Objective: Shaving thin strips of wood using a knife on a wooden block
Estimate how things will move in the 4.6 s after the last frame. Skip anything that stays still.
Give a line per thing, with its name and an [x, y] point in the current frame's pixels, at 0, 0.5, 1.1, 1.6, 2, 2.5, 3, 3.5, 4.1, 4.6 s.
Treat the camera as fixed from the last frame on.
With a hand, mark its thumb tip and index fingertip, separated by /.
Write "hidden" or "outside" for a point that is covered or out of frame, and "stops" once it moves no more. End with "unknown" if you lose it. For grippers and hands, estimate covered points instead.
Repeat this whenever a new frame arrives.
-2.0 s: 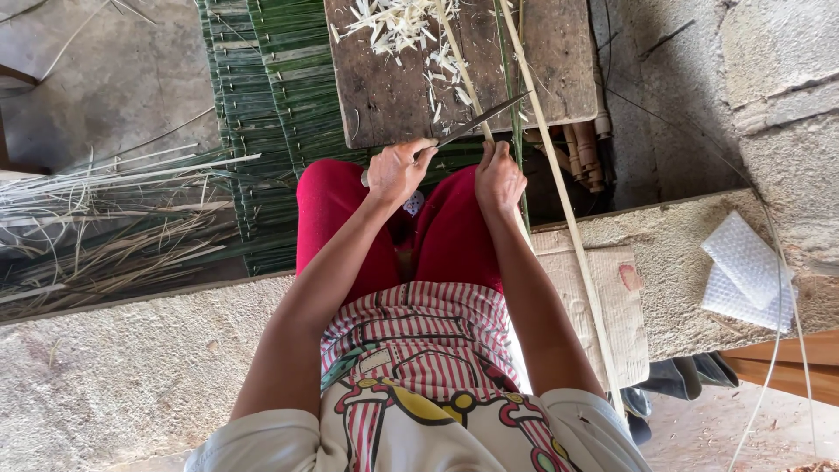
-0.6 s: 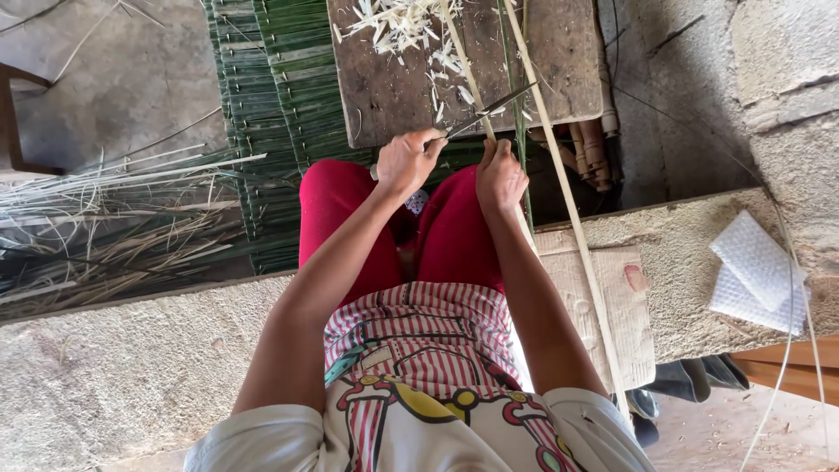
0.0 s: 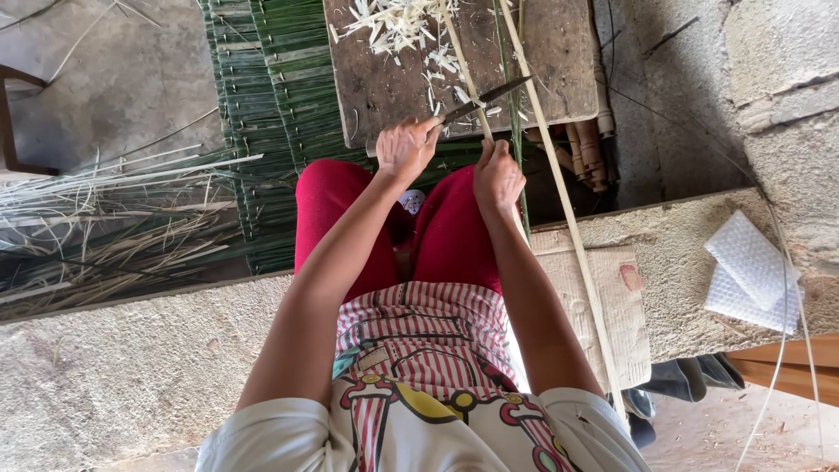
long knife: [461, 110] [469, 119] [465, 109] [469, 112] [446, 67] [446, 103] [381, 134] [398, 96] [394, 143] [410, 124]
left hand: [438, 129]/[441, 125] [447, 135]/[450, 136] [443, 128]/[445, 128] [443, 131]/[444, 131] [422, 93]/[425, 86] [417, 129]/[423, 124] [369, 150]/[370, 140] [379, 118]/[380, 119] [375, 154]/[377, 153] [380, 131]/[380, 132]

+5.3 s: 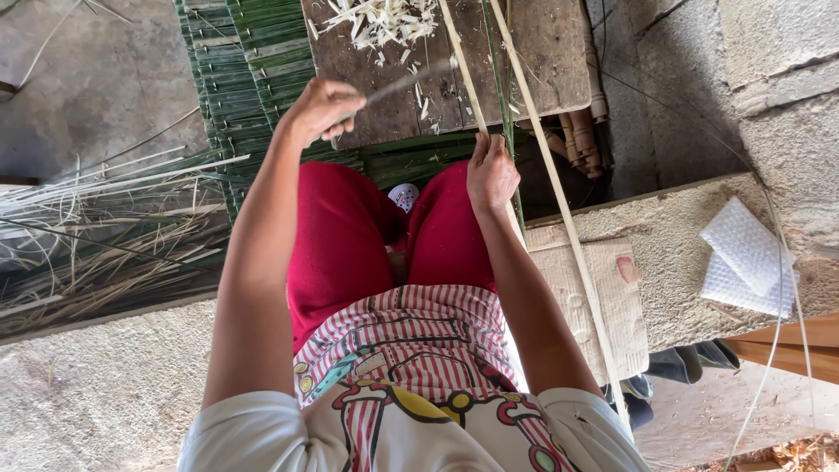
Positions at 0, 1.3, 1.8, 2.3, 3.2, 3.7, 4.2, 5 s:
long knife: [391, 89] [351, 85] [353, 72] [409, 111] [368, 65] [368, 60] [379, 89] [385, 80]
left hand: [361, 102]/[364, 104] [339, 96]/[340, 97] [358, 77]/[360, 76] [381, 128]/[387, 122] [354, 93]/[356, 85] [353, 97]/[354, 91] [366, 122]/[368, 109] [375, 104]/[372, 102]

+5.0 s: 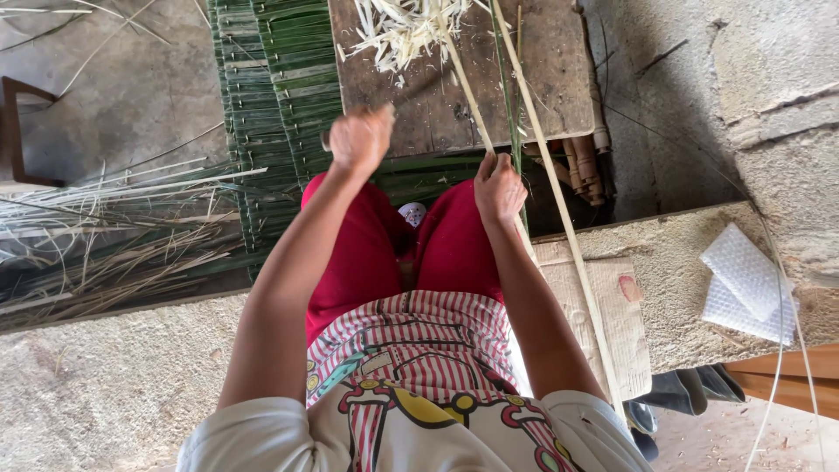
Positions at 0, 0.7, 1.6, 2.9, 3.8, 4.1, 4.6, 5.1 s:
long knife: [404, 98] [437, 143] [435, 131] [440, 148] [446, 154] [444, 153] [439, 154] [442, 147]
thin pale wood strip: [480, 123] [485, 126] [498, 133] [483, 133] [488, 125] [490, 121] [484, 124] [483, 124]
left hand: [394, 119]/[391, 118] [417, 174]/[414, 165] [415, 171]/[416, 161] [419, 174]/[420, 161] [423, 176]/[425, 168] [423, 174]/[425, 168] [414, 173]/[415, 168] [421, 167]/[421, 160]
right hand: [489, 156]/[494, 167] [500, 163]/[496, 173] [508, 174]/[500, 168] [499, 163]/[503, 181] [501, 151]/[504, 172] [502, 147]/[507, 170] [494, 149]/[503, 172] [491, 150]/[500, 173]

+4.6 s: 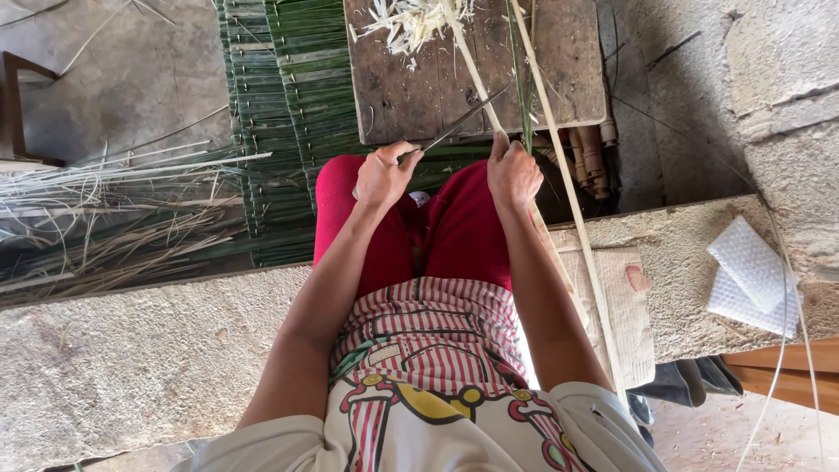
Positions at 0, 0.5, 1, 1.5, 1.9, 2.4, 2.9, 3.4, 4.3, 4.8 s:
long knife: [443, 136] [445, 130] [458, 118] [453, 122] [452, 126] [461, 110] [445, 104] [443, 120] [425, 98] [437, 114]
left hand: [417, 155]/[418, 151] [424, 150]/[424, 143] [442, 136]/[439, 130] [435, 138]/[434, 136] [431, 141]/[431, 140] [442, 128]/[438, 121] [431, 116]/[429, 120] [424, 136]/[425, 131] [410, 113]/[411, 106] [420, 131]/[419, 125]

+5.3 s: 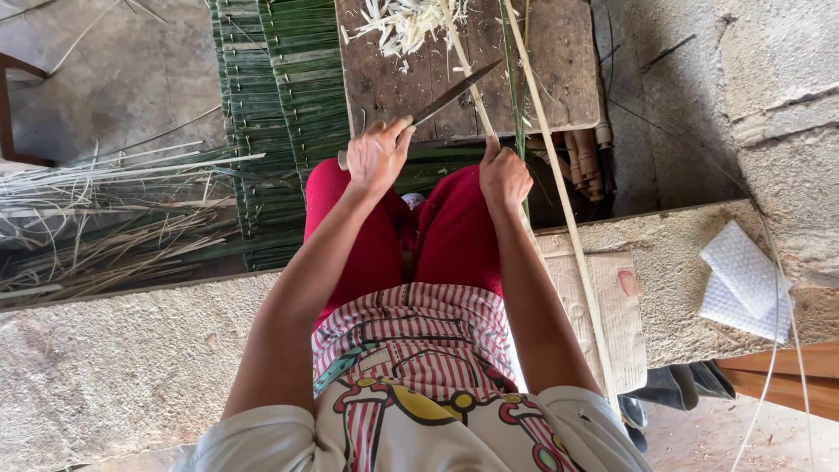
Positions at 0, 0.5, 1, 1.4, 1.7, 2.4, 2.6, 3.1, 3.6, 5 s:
long knife: [427, 111] [410, 118] [409, 119] [432, 134] [429, 132] [435, 108] [427, 89] [431, 128] [441, 114] [439, 136]
left hand: [411, 131]/[411, 122] [394, 146]/[392, 136] [395, 144]/[390, 137] [410, 157]/[410, 144] [407, 152]/[410, 146] [415, 130]/[419, 125] [415, 106]/[418, 102] [411, 143]/[413, 142] [421, 132]/[422, 127] [416, 154]/[419, 150]
right hand: [489, 137]/[494, 161] [498, 146]/[498, 165] [502, 148]/[505, 141] [492, 141]/[492, 155] [490, 137]/[493, 157] stops

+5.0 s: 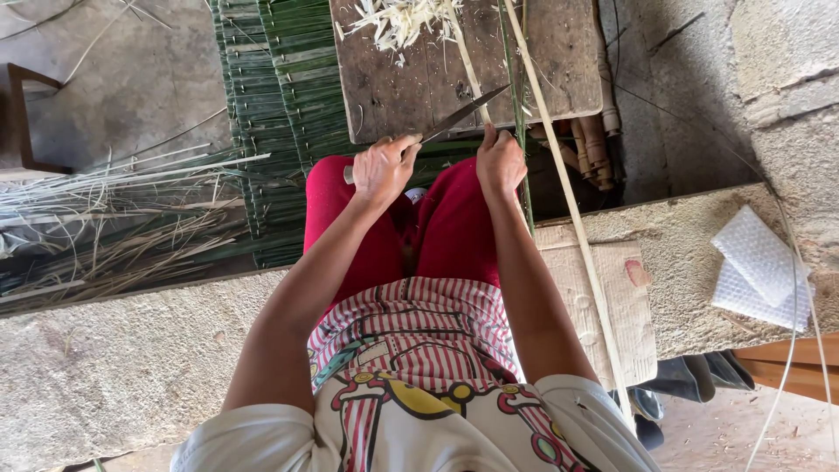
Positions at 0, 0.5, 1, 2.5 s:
long knife: [438, 128] [440, 123] [423, 87] [434, 114]
left hand: [415, 148]/[418, 144] [423, 140]/[423, 134] [407, 93]/[412, 98] [417, 132]/[420, 132]

